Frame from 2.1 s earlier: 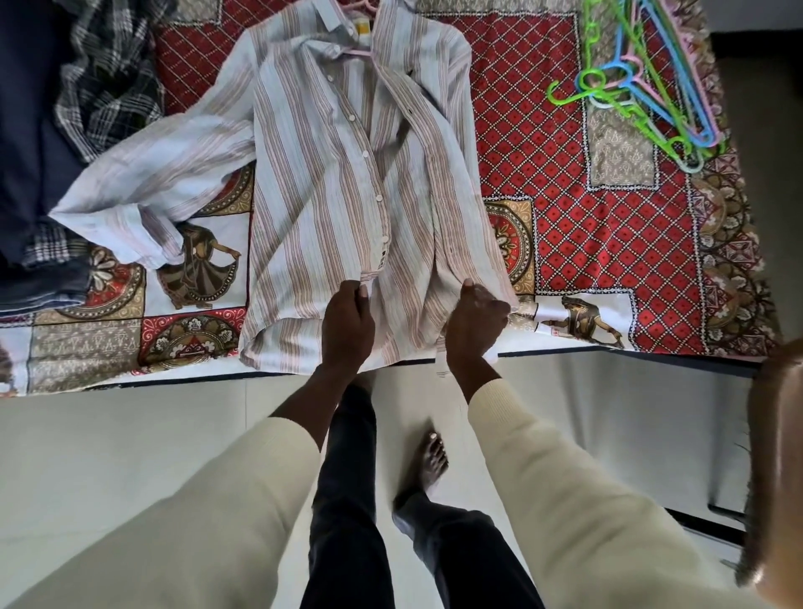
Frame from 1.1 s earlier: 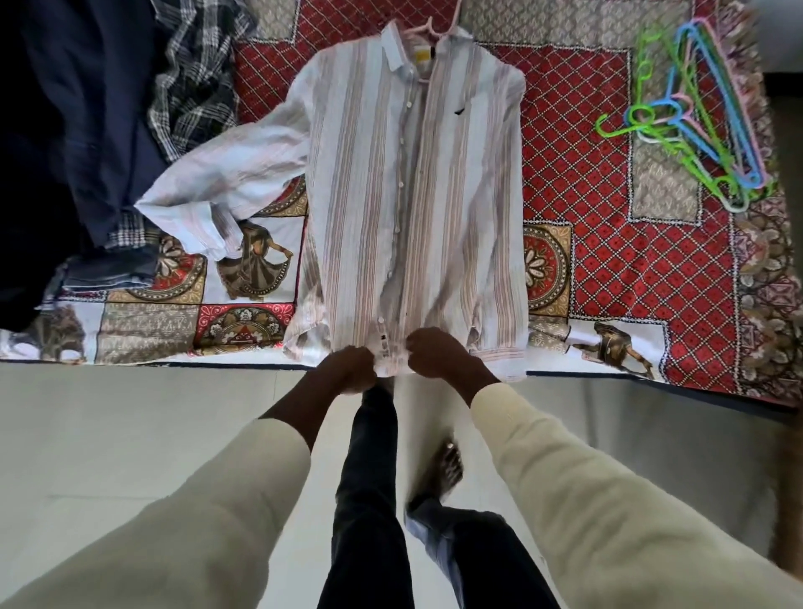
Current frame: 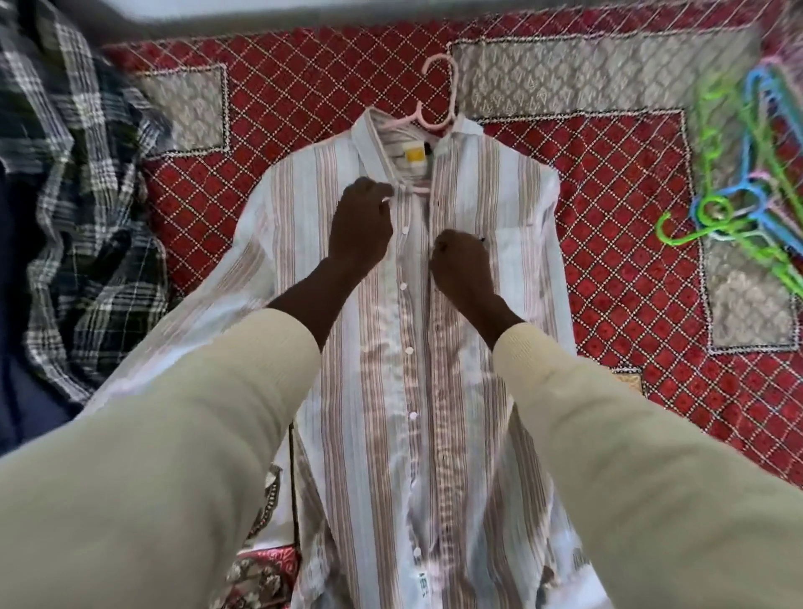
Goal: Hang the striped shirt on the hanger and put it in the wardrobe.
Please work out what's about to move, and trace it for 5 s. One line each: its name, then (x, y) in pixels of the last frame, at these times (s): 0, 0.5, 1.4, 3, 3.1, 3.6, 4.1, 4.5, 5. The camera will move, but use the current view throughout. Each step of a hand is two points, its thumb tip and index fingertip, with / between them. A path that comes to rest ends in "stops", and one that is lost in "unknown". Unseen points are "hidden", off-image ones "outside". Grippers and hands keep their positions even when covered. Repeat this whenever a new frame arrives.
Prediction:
striped shirt: (417, 352) (417, 341) (421, 330) stops
left hand: (378, 205)/(388, 196) (411, 178)/(399, 175) (406, 162)/(399, 162) (416, 149)/(404, 147) (417, 150)/(405, 148) (428, 145)/(411, 147) (413, 144)/(417, 147) (412, 145)/(411, 146) (425, 121)/(411, 124)
right hand: (449, 254)/(441, 257) (441, 150)/(439, 155) (452, 160)/(455, 161) (425, 164)/(431, 161) (425, 165)/(431, 160) (429, 158)/(429, 158) (422, 157)/(424, 162) (427, 159)/(423, 157) (477, 154)/(479, 125)

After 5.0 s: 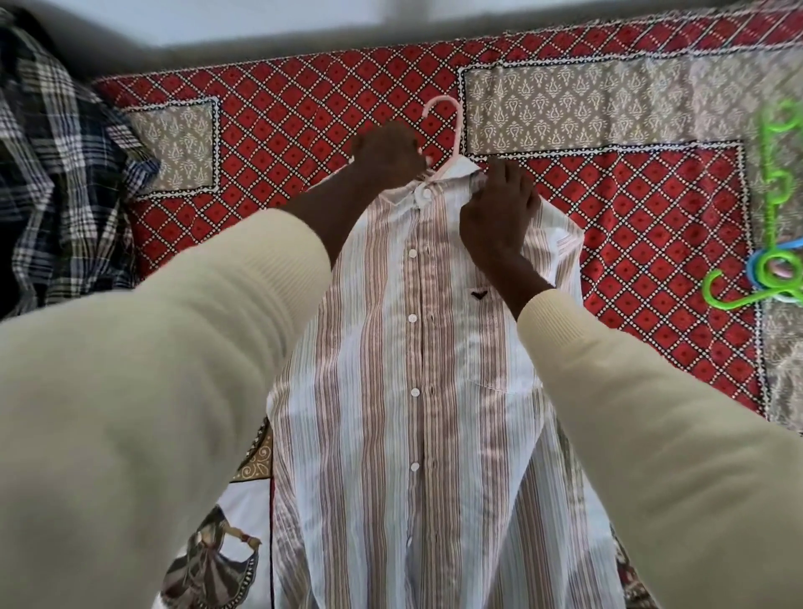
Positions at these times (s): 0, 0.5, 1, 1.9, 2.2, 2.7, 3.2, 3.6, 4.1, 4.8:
pink plastic hanger: (439, 161) (414, 138) (395, 146) stops
left hand: (427, 162)/(413, 164) (384, 122)/(374, 134) (357, 136)/(343, 135) (404, 258)/(406, 260) (401, 256)/(405, 260) (404, 256)/(405, 259) (402, 259)/(406, 266) (398, 258)/(399, 257) (400, 256)/(407, 266) (399, 325)/(408, 324)
right hand: (487, 200)/(490, 165) (508, 177)/(502, 168) (527, 190)/(536, 155) (429, 260)/(430, 246) (423, 267)/(414, 254) (420, 262)/(416, 254) (420, 266)/(424, 268) (408, 275)/(415, 269) (414, 274)/(412, 270) (416, 328)/(437, 317)

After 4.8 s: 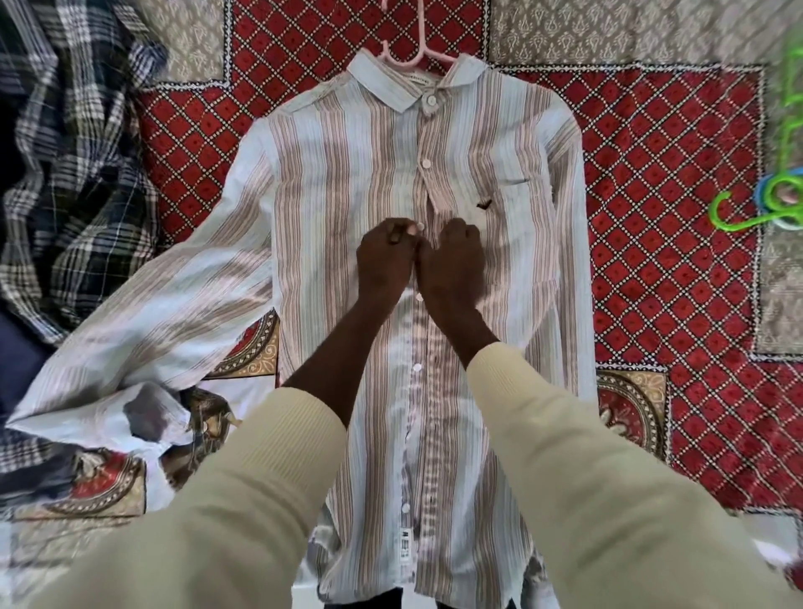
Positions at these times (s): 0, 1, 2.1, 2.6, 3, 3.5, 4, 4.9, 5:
left hand: (410, 232)/(419, 232) (420, 238)/(421, 240) (412, 234)/(415, 239) (407, 244)/(411, 240) (415, 232)/(391, 230) (400, 307)/(411, 301) (412, 302)/(417, 307) (397, 303)/(405, 302) (405, 302)/(407, 303)
right hand: (426, 237)/(447, 229) (427, 240)/(425, 228) (418, 242)/(421, 242) (424, 246)/(417, 241) (418, 234)/(422, 241) (427, 309)/(438, 312) (440, 300)/(432, 294) (410, 305)/(406, 302) (411, 305)/(406, 302)

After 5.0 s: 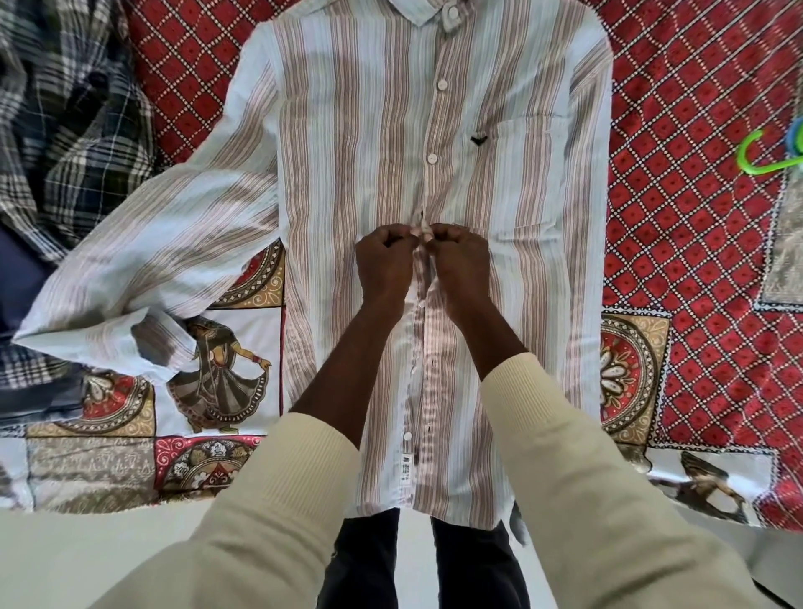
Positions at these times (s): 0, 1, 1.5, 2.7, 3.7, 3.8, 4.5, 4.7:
striped shirt: (427, 239) (424, 241) (422, 242) (423, 261) (422, 270) stops
left hand: (414, 236)/(417, 236) (412, 235)/(418, 240) (412, 237)/(414, 239) (409, 313)/(412, 311) (417, 311)/(422, 315) (417, 310)/(422, 315) (421, 309)/(418, 318) (414, 312)/(416, 314)
right hand: (421, 238)/(416, 235) (420, 243)/(431, 257) (418, 237)/(420, 244) (438, 313)/(437, 310) (427, 314)/(423, 306) (427, 315)/(424, 306) (419, 315)/(428, 326) (421, 316)/(423, 324)

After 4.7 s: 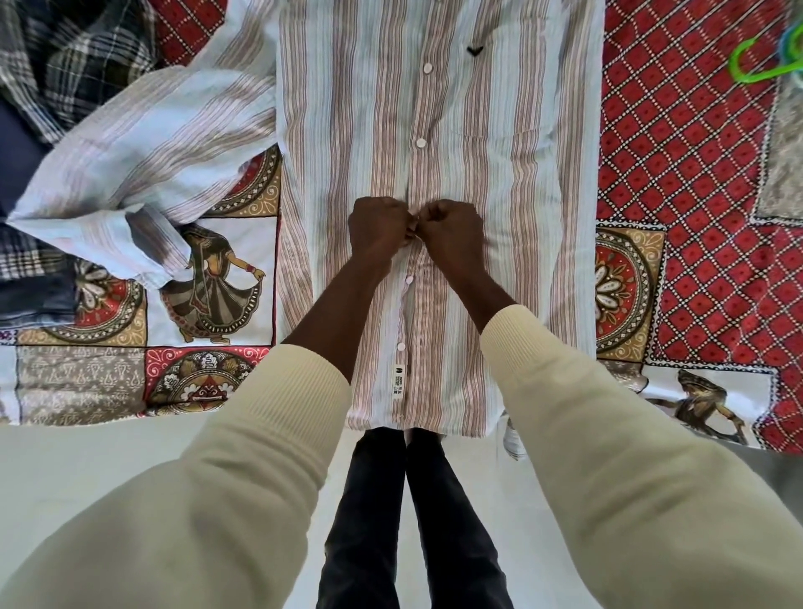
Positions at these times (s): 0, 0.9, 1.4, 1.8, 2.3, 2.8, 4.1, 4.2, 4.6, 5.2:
striped shirt: (418, 176) (419, 174) (419, 194) (419, 194) (418, 191) (418, 192) (416, 195) (416, 196) (417, 197) (417, 212)
left hand: (410, 223)/(412, 219) (397, 209)/(393, 229) (403, 286)/(403, 277) (400, 281)/(402, 276) (401, 276)/(408, 280) (402, 277)/(409, 282) (399, 276)/(401, 282) (400, 284)/(392, 266) (401, 285)/(390, 262) (384, 337)/(388, 342)
right hand: (417, 227)/(418, 230) (448, 232)/(444, 231) (422, 280)/(430, 272) (431, 283)/(425, 276) (418, 287)/(408, 281) (421, 280)/(413, 287) (410, 282)/(405, 284) (410, 282)/(407, 284) (420, 286)/(414, 289) (426, 354)/(424, 352)

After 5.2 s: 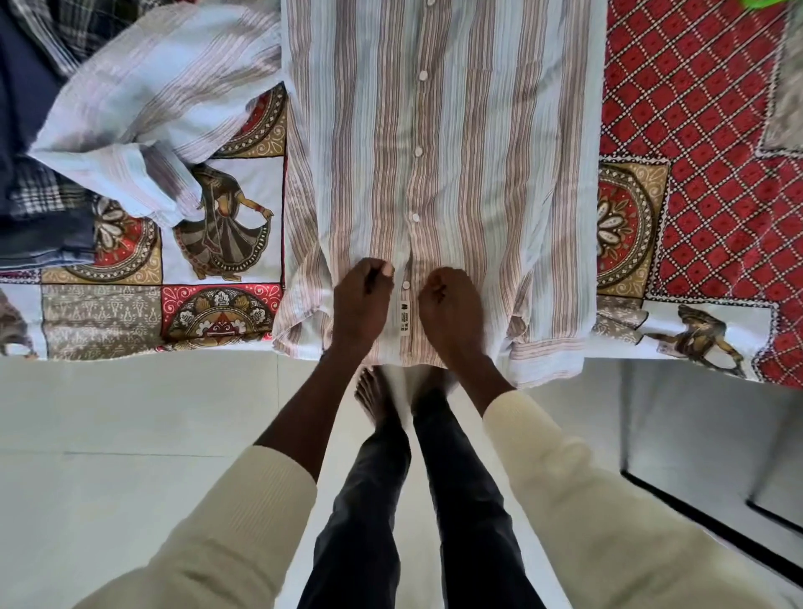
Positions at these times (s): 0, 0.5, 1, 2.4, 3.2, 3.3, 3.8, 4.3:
striped shirt: (420, 148) (417, 171) (420, 172) (418, 173) (420, 146) (421, 140) (424, 110) (426, 98)
left hand: (388, 271)/(392, 278) (404, 287)/(402, 290) (406, 287)/(406, 289) (404, 286)/(407, 290) (402, 281)/(398, 269) (401, 275)/(395, 267) outside outside
right hand: (429, 290)/(427, 288) (434, 291)/(425, 285) (420, 294)/(414, 294) (414, 284)/(413, 291) (422, 285)/(421, 291) (421, 285)/(421, 296) outside outside

